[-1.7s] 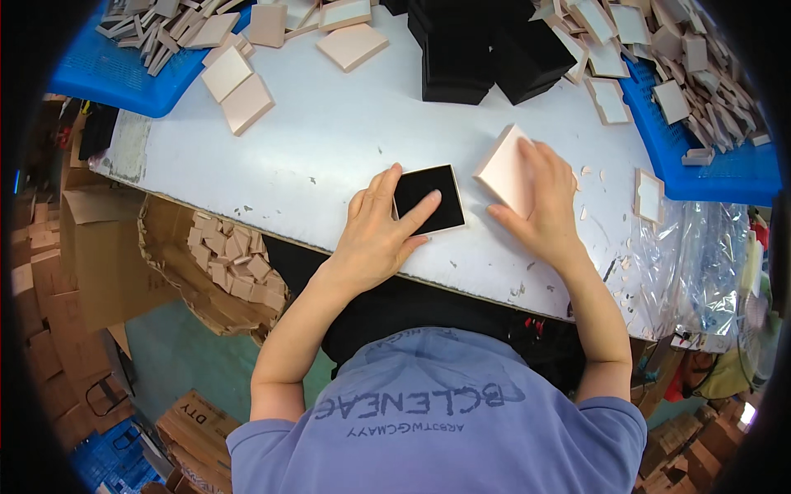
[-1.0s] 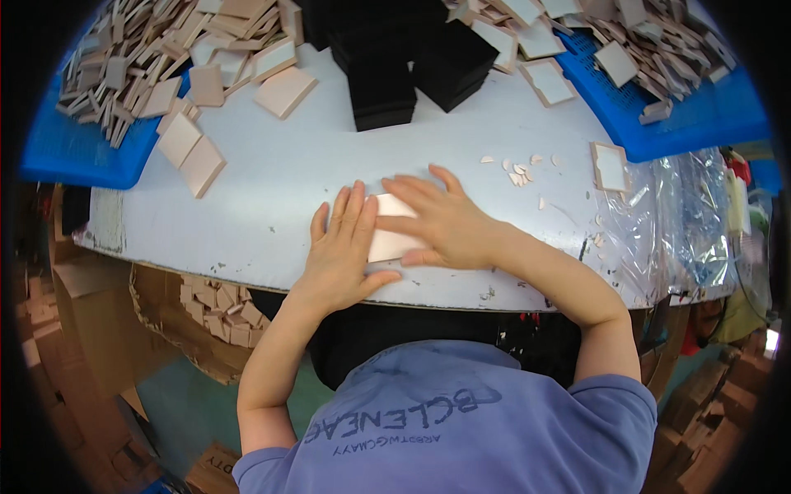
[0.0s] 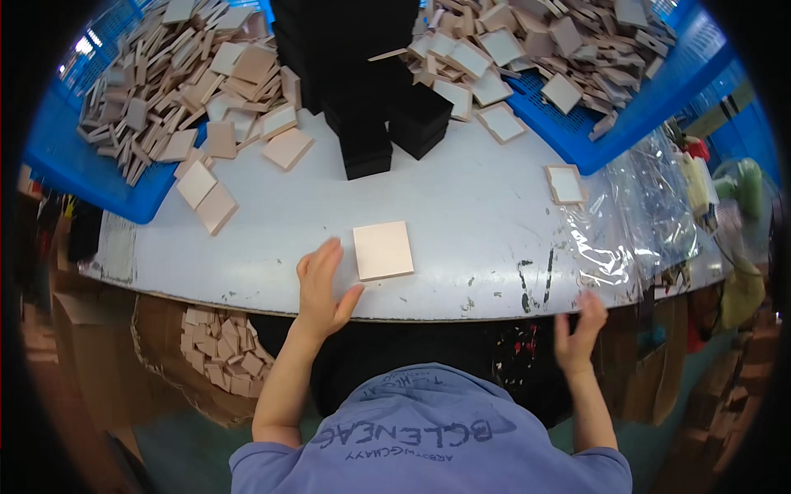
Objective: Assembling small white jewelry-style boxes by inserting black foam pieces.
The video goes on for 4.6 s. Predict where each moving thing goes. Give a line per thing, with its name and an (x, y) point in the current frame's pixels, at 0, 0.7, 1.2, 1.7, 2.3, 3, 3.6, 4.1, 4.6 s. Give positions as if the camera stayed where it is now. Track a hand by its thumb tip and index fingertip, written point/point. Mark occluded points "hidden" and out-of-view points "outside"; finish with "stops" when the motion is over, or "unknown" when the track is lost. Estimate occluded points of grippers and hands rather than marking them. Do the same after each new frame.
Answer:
pale pink box base: hidden (227, 57) (227, 57) (261, 72) (250, 101) (268, 126) (390, 242) (384, 251) (381, 255)
black foam square: hidden hidden hidden hidden (422, 124) (504, 89) (396, 248) (388, 256) hidden
pale pink box lid: (501, 122) (501, 122) (501, 122) (501, 122) (501, 122) (501, 122) (501, 122) (503, 142) (396, 257)
left hand: (359, 291)/(340, 254) (273, 289)/(259, 270) (236, 82)/(221, 68) (276, 68)/(263, 54) (256, 115)/(248, 107) (292, 160)/(266, 104) (406, 292)/(366, 209) (393, 293)/(387, 242) (397, 295)/(371, 219)
right hand: (561, 319)/(579, 301) (454, 293)/(449, 255) (460, 307)/(455, 273) (456, 306)/(451, 273) (422, 123)/(424, 104) (521, 98)/(519, 98) (417, 272)/(403, 263) (507, 161)/(508, 151) (403, 247)/(404, 223)

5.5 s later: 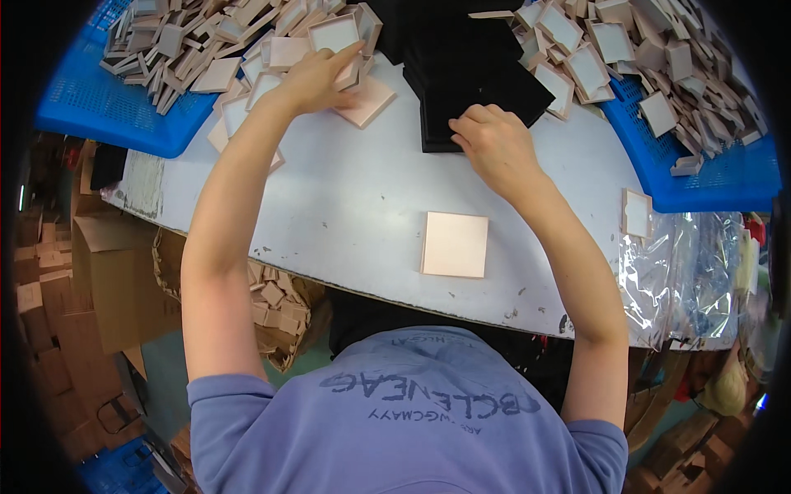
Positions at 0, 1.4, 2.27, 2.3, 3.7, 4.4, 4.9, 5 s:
pale pink box base: (344, 72) (466, 245) (447, 250) (446, 250) (460, 252) hidden hidden hidden
black foam square: (452, 120) (467, 244) (448, 247) (447, 247) hidden hidden hidden hidden
pale pink box lid: (637, 214) (639, 210) (475, 255) (474, 254) (463, 244) hidden hidden hidden
pale pink box base: hidden hidden hidden hidden (324, 90) (463, 240) (470, 238) (470, 238)
black foam square: hidden hidden hidden hidden (450, 121) (471, 238) stops
left hand: (349, 101)/(362, 46) (459, 283)/(464, 226) (451, 285)/(454, 212) (450, 284)/(453, 211) (329, 125)/(318, 117) (459, 284)/(441, 207) (472, 279)/(466, 232) (475, 275)/(468, 230)
right hand: (458, 140)/(456, 124) (619, 222)/(625, 216) (470, 232)/(474, 208) (471, 237)/(474, 203) (461, 148)/(455, 126) (488, 277)/(483, 265) (556, 125)/(557, 123) (557, 127)/(557, 124)

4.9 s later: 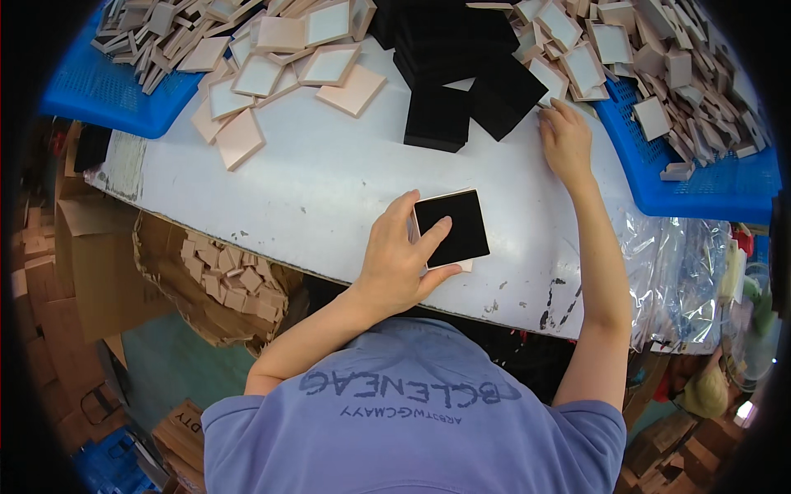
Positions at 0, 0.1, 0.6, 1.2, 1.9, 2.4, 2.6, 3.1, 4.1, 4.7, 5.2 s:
pale pink box base: (450, 228) (450, 228) (445, 233) (434, 233) (439, 237) (439, 235) (441, 234) (437, 237) (442, 246) hidden hidden
black foam square: (451, 227) (452, 227) (446, 232) (423, 235) hidden hidden hidden (432, 236) hidden hidden hidden
pale pink box lid: (549, 82) (550, 83) (578, 179) (461, 237) (451, 231) (455, 229) (451, 228) (472, 218) (447, 241) hidden hidden
pale pink box base: (329, 64) (329, 64) (329, 64) (329, 64) (329, 64) (329, 64) (329, 64) (329, 64) (327, 64) (440, 248) (447, 247)
black foam square: hidden hidden hidden hidden hidden hidden hidden hidden (434, 116) (451, 193) (452, 249)
left hand: (452, 271)/(447, 222) (455, 267)/(449, 220) (435, 272)/(435, 206) (433, 274)/(425, 188) (431, 279)/(419, 186) (422, 258)/(423, 181) (407, 249)/(418, 174) (428, 275)/(405, 179) (341, 88)/(326, 78) (425, 283)/(405, 271) (435, 291)/(439, 227)
right hand: (544, 118)/(545, 116) (544, 121)/(545, 117) (598, 165)/(598, 160) (467, 189)/(468, 191) (466, 196)/(464, 194) (455, 285)/(461, 194) (450, 283)/(453, 202) (460, 277)/(467, 201) (445, 148)/(441, 124) (490, 220)/(482, 205) (489, 199)/(480, 187)

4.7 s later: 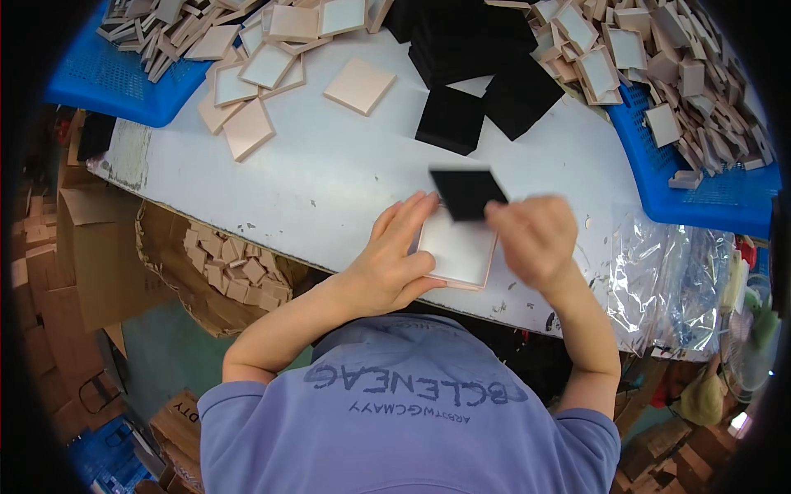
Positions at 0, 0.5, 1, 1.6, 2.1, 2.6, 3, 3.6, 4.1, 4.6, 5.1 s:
pale pink box base: (456, 248) (464, 248) (471, 241) (464, 250) (456, 252) (466, 253) (466, 253) hidden hidden hidden hidden
black foam square: (468, 194) (466, 249) (472, 240) (466, 275) hidden hidden hidden hidden hidden hidden hidden
pale pink box lid: hidden hidden (585, 74) (471, 234) (461, 241) (471, 245) (471, 245) hidden hidden hidden hidden
pale pink box base: (358, 85) (358, 85) (358, 85) (358, 85) (358, 85) (368, 82) (436, 163) (470, 239) (477, 248) (475, 257) (467, 244)
black foam square: hidden hidden hidden hidden hidden (449, 118) (518, 82) (470, 234) (479, 244) (470, 261) hidden
pale pink box lid: hidden hidden hidden (601, 76) (601, 76) (601, 76) (601, 76) (601, 76) (594, 90) (485, 207) (470, 238)
left hand: (437, 282)/(417, 269) (447, 290)/(456, 227) (455, 284)/(455, 254) (451, 284)/(441, 218) (446, 295)/(463, 221) (381, 104)/(373, 67) (420, 219)/(403, 146) (454, 277)/(436, 172) (461, 291)/(478, 237) (457, 290)/(440, 197) (455, 276)/(480, 221)
right hand: (506, 223)/(500, 208) (506, 202)/(498, 189) (581, 79)/(582, 69) (484, 219)/(483, 188) (470, 276)/(488, 200) (453, 141)/(458, 135) (538, 124)/(539, 115) (494, 247)/(495, 236) (589, 85)/(590, 80) (522, 211)/(517, 179) (474, 267)/(493, 199)

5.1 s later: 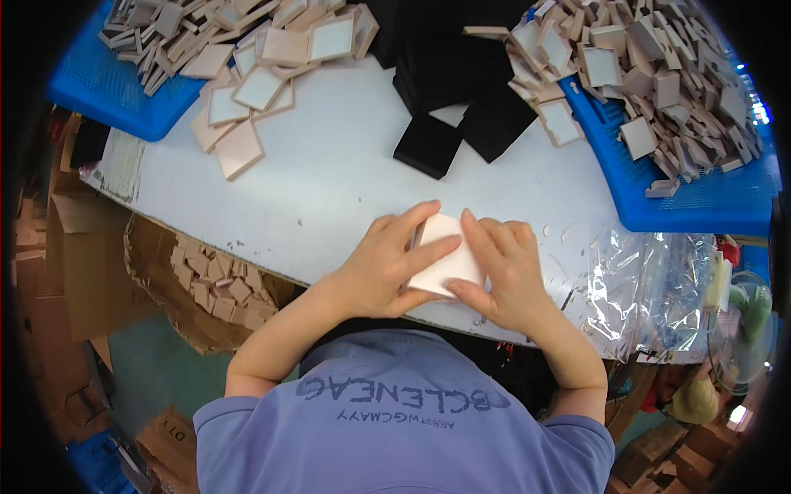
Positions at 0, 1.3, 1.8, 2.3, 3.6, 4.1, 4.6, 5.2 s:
pale pink box base: (442, 261) (421, 272) (198, 261) hidden hidden hidden hidden hidden
pale pink box lid: (446, 256) (424, 262) (195, 260) hidden hidden hidden hidden hidden
pale pink box base: (239, 149) (239, 149) (239, 149) (245, 148) (386, 240) (405, 237) (404, 237) (406, 249)
black foam square: hidden hidden hidden (431, 147) (389, 239) (406, 237) (405, 236) hidden
pale pink box lid: (560, 121) (560, 121) (560, 121) (560, 121) (560, 121) (554, 166) (520, 198) (408, 242)
left hand: (435, 293)/(457, 240) (409, 296)/(411, 258) (199, 284)/(182, 313) (270, 163)/(256, 120) (375, 271)/(396, 236) (398, 270)/(409, 229) (391, 267)/(397, 225) (403, 276)/(407, 217)
right hand: (452, 283)/(468, 219) (420, 300)/(440, 244) (436, 223)/(445, 170) (437, 167)/(437, 153) (490, 279)/(488, 272) (573, 172)/(576, 174) (501, 232)/(534, 183) (416, 285)/(402, 237)

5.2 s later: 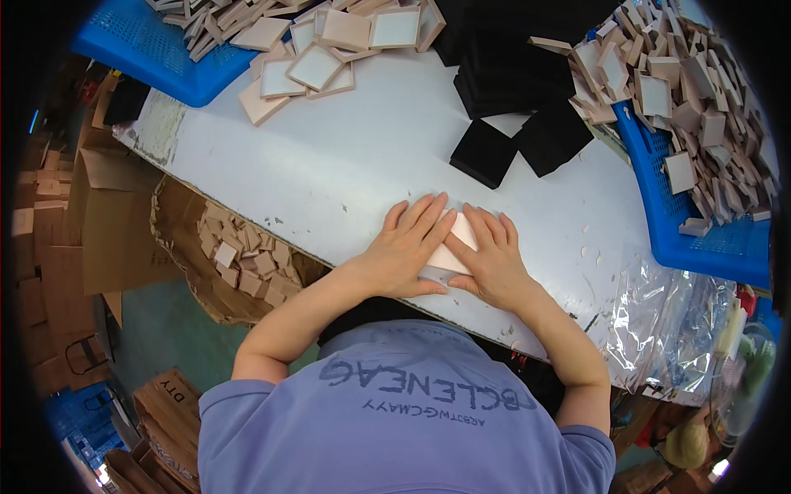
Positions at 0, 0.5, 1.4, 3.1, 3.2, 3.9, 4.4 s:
pale pink box base: (315, 67) (314, 66) (465, 241) (462, 248) stops
black foam square: hidden (483, 150) (518, 174) (461, 272) (462, 274) hidden hidden
pale pink box base: (335, 79) (335, 79) (335, 79) (335, 79) (335, 79) (335, 79) (388, 116)
left hand: (439, 273)/(453, 215) (326, 81)/(317, 78) (451, 275)/(447, 247) (446, 278)/(439, 212) (446, 279)/(439, 211) (403, 206)/(404, 157) (378, 154)/(369, 148)
right hand: (450, 284)/(445, 234) (482, 203)/(497, 159) (526, 199)/(527, 189) (476, 205)/(475, 196) (469, 213)/(470, 201) (463, 236)/(481, 186) (491, 161)/(492, 151)

